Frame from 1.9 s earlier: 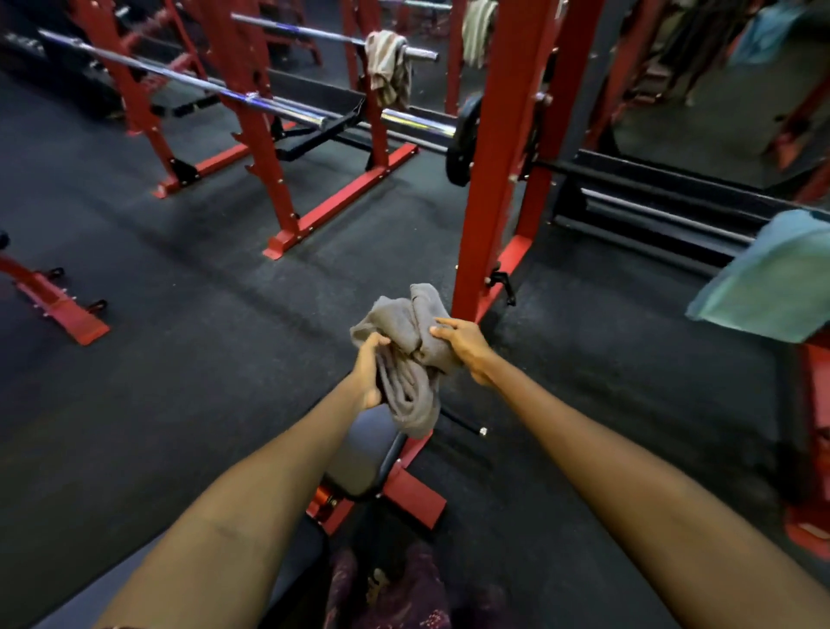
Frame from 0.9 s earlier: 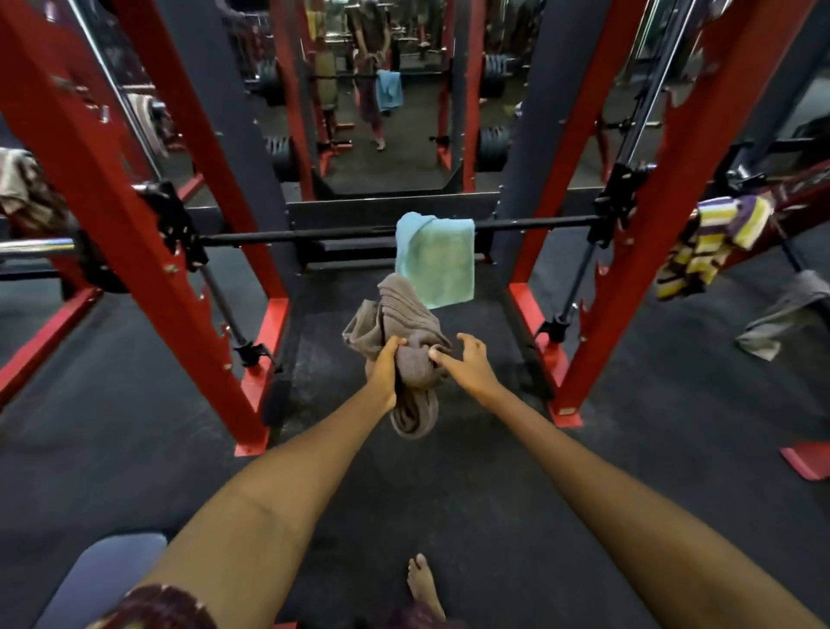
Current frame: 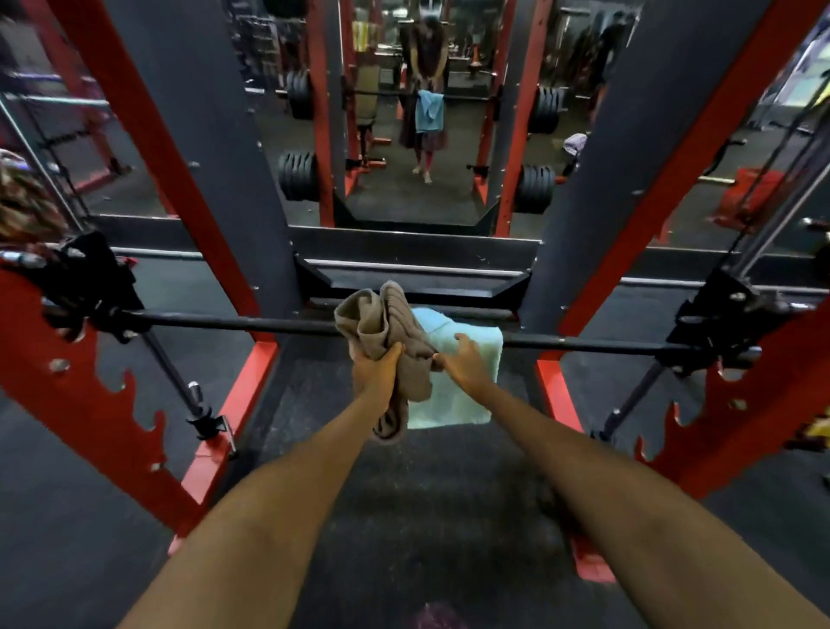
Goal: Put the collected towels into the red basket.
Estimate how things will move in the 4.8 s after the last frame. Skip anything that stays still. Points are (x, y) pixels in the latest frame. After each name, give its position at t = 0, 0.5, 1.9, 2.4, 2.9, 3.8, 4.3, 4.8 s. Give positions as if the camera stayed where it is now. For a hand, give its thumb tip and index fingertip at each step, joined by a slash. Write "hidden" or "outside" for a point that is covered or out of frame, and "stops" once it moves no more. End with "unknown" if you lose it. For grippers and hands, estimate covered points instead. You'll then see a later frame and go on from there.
grey-brown towel: (386, 350) (394, 327) (543, 511) outside hidden hidden hidden hidden
light blue towel: (451, 372) (452, 379) (567, 428) outside hidden hidden hidden hidden
left hand: (401, 344)/(373, 336) (405, 320)/(378, 314) unknown
right hand: (434, 361)/(455, 343) (438, 315)/(464, 325) (602, 438)/(583, 432) outside unknown

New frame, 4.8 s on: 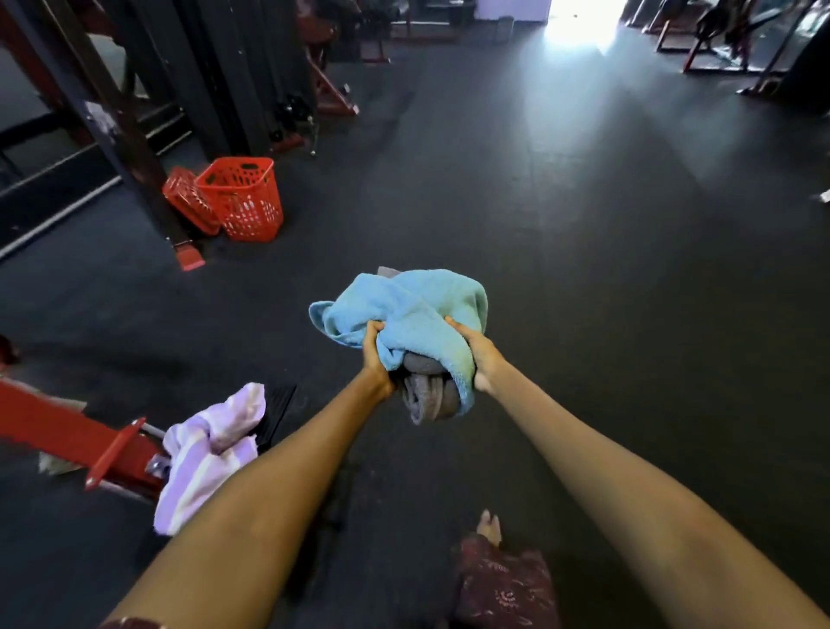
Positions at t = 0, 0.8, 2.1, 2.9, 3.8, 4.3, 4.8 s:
grey-brown towel: (427, 388) (407, 227) (327, 131) (275, 117) (262, 149) (260, 173) (253, 178)
light blue towel: (412, 316) (387, 179) (306, 102) (249, 96) (229, 139) (229, 165) (237, 170)
left hand: (377, 319)/(416, 343) (381, 162)/(395, 165) (323, 82)/(297, 73) (258, 74)/(236, 75) (224, 122)/(218, 126) (225, 139)/(217, 150) (208, 127)/(207, 134)
right hand: (436, 319)/(435, 327) (413, 168)/(405, 175) (321, 88)/(317, 91) (257, 76)/(256, 84) (222, 111)/(225, 116) (225, 140)/(229, 144) (204, 128)/(210, 138)

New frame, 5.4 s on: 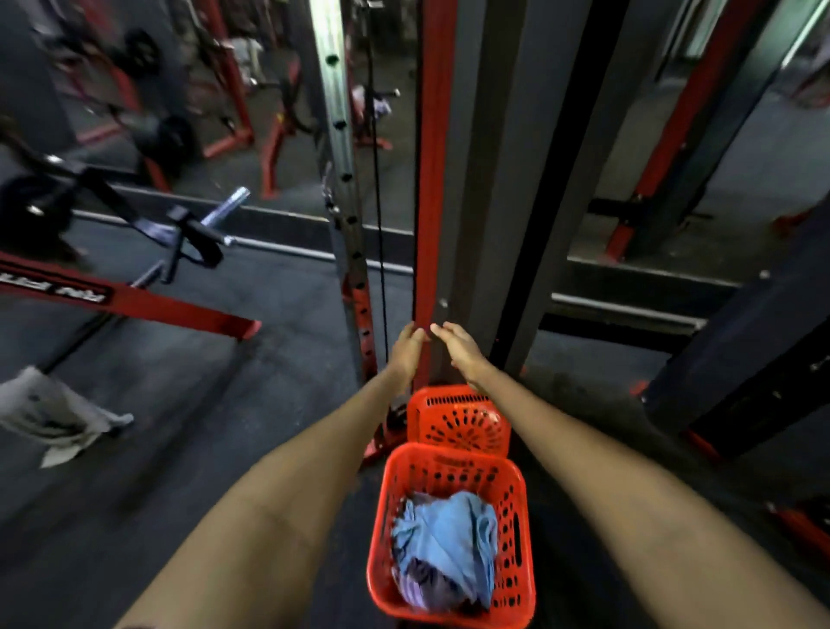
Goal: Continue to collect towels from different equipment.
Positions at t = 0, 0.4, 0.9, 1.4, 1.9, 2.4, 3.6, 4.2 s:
left hand: (422, 335)/(415, 324) (328, 313)/(319, 303) outside/(31, 522) outside outside outside outside outside
right hand: (430, 328)/(440, 325) (366, 313)/(376, 311) (60, 488)/(83, 470) outside outside outside outside outside

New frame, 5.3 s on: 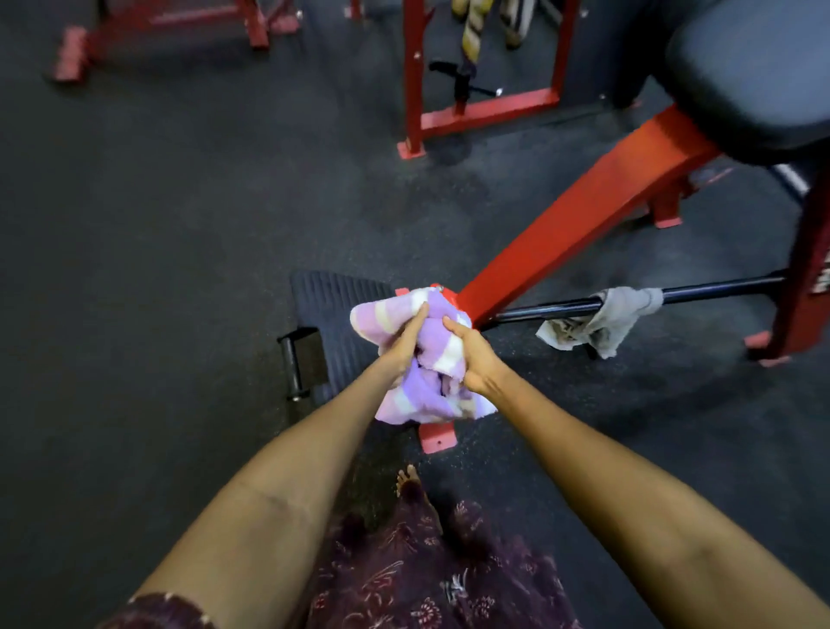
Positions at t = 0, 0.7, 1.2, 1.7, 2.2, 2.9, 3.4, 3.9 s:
purple and white striped towel: (425, 357) (551, 467) (619, 446) (630, 412) (611, 386) (601, 339) (569, 327) (574, 321)
left hand: (430, 305)/(440, 332) (609, 419)/(599, 430) (676, 420)/(625, 425) (707, 348)/(722, 397) (650, 350)/(617, 343) (646, 293)/(609, 301) (610, 288)/(582, 293) (603, 292)/(592, 295)
right hand: (436, 323)/(430, 342) (650, 483)/(609, 504) unknown

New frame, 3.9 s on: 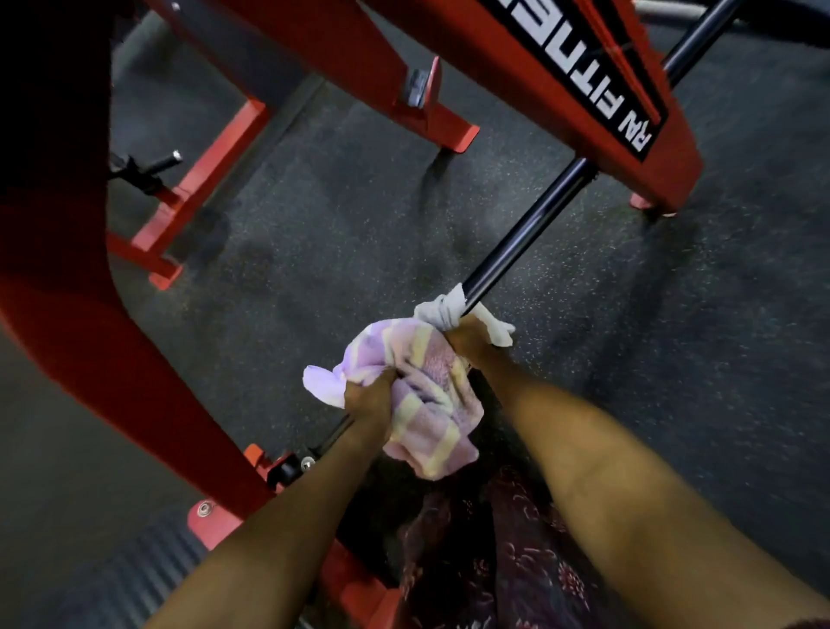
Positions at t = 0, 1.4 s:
purple and white striped towel: (411, 393) outside
light grey towel: (456, 313) (607, 454)

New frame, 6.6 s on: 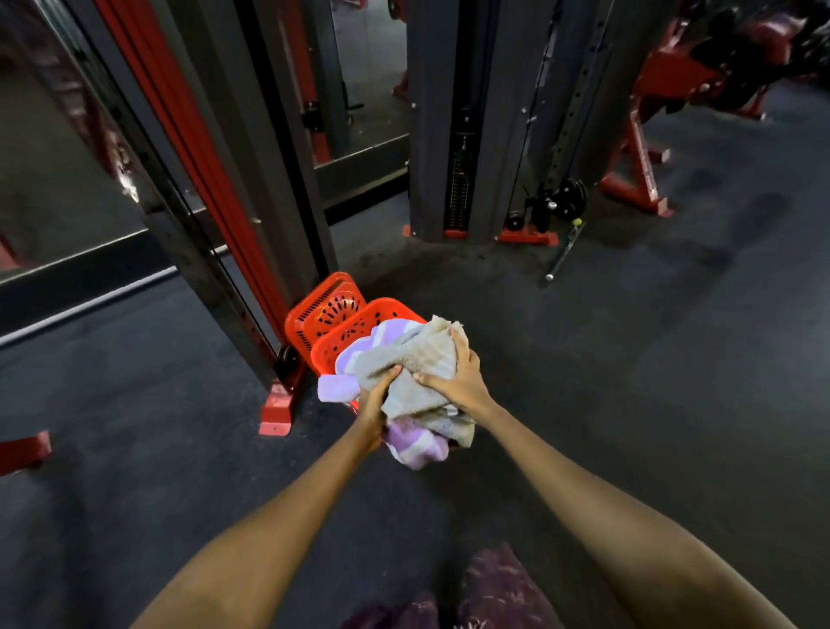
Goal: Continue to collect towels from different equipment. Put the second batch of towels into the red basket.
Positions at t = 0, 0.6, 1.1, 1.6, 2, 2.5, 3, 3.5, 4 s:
purple and white striped towel: (396, 409) (409, 349) (394, 352) (372, 351) (381, 358) (381, 358) (381, 358) (381, 358) hidden
light grey towel: (419, 372) (414, 301) (400, 299) (396, 324) (404, 319) (404, 319) (404, 319) (404, 319) hidden
right hand: (408, 375)/(451, 324) (420, 292)/(428, 252) (404, 278)/(414, 251) (395, 316)/(396, 288) (396, 317)/(393, 292) (359, 263)/(367, 263) (319, 181)/(329, 168) (264, 176)/(257, 173) (206, 413)/(154, 424)

